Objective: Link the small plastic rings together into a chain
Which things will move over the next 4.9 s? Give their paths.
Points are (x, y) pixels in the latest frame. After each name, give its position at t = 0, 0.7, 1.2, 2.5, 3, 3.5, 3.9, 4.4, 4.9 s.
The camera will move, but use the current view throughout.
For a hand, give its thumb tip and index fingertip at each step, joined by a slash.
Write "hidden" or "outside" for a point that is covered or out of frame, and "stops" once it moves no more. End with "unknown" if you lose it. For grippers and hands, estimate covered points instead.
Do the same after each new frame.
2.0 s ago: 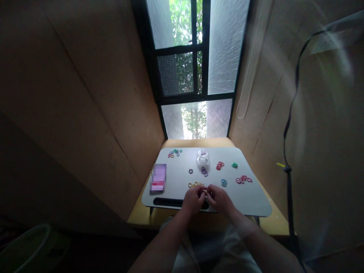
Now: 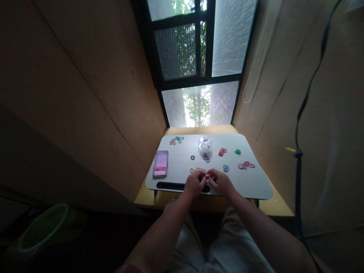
yellow plastic ring: (207, 175) (207, 174) (208, 174) (193, 167) hidden hidden hidden hidden hidden
left hand: (206, 177)/(207, 177) (207, 176)/(207, 177) (207, 177)/(206, 177) (193, 168)/(193, 166) (195, 170)/(192, 163) (196, 172)/(195, 165) (197, 172)/(196, 165) (205, 172)/(203, 163) (203, 172)/(202, 167)

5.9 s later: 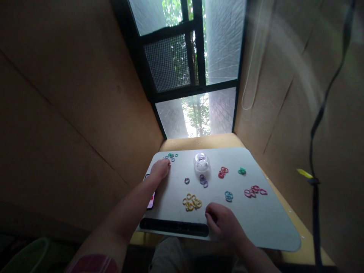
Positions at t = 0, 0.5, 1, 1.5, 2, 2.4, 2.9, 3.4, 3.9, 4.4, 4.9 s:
orange-red plastic ring: (169, 164) (181, 173) (207, 215) (205, 212) (206, 213) (205, 212) (206, 214) (203, 216) (204, 217) stops
left hand: (169, 165)/(170, 166) (178, 176)/(182, 174) (204, 212)/(207, 212) (202, 214)/(206, 208) (205, 212)/(206, 207) (205, 212)/(206, 208) (203, 214)/(206, 213) (202, 213)/(203, 212) (202, 213)/(203, 213) (203, 215)/(205, 215) (206, 216)/(208, 213)
right hand: (209, 215)/(209, 219) (209, 213)/(209, 217) (210, 215)/(209, 218) (208, 209)/(210, 214) (209, 210)/(210, 216) (211, 211)/(207, 212) (212, 215)/(206, 210) (210, 218)/(208, 216) (208, 217)/(209, 219) (209, 214)/(209, 217) (209, 213)/(211, 217)

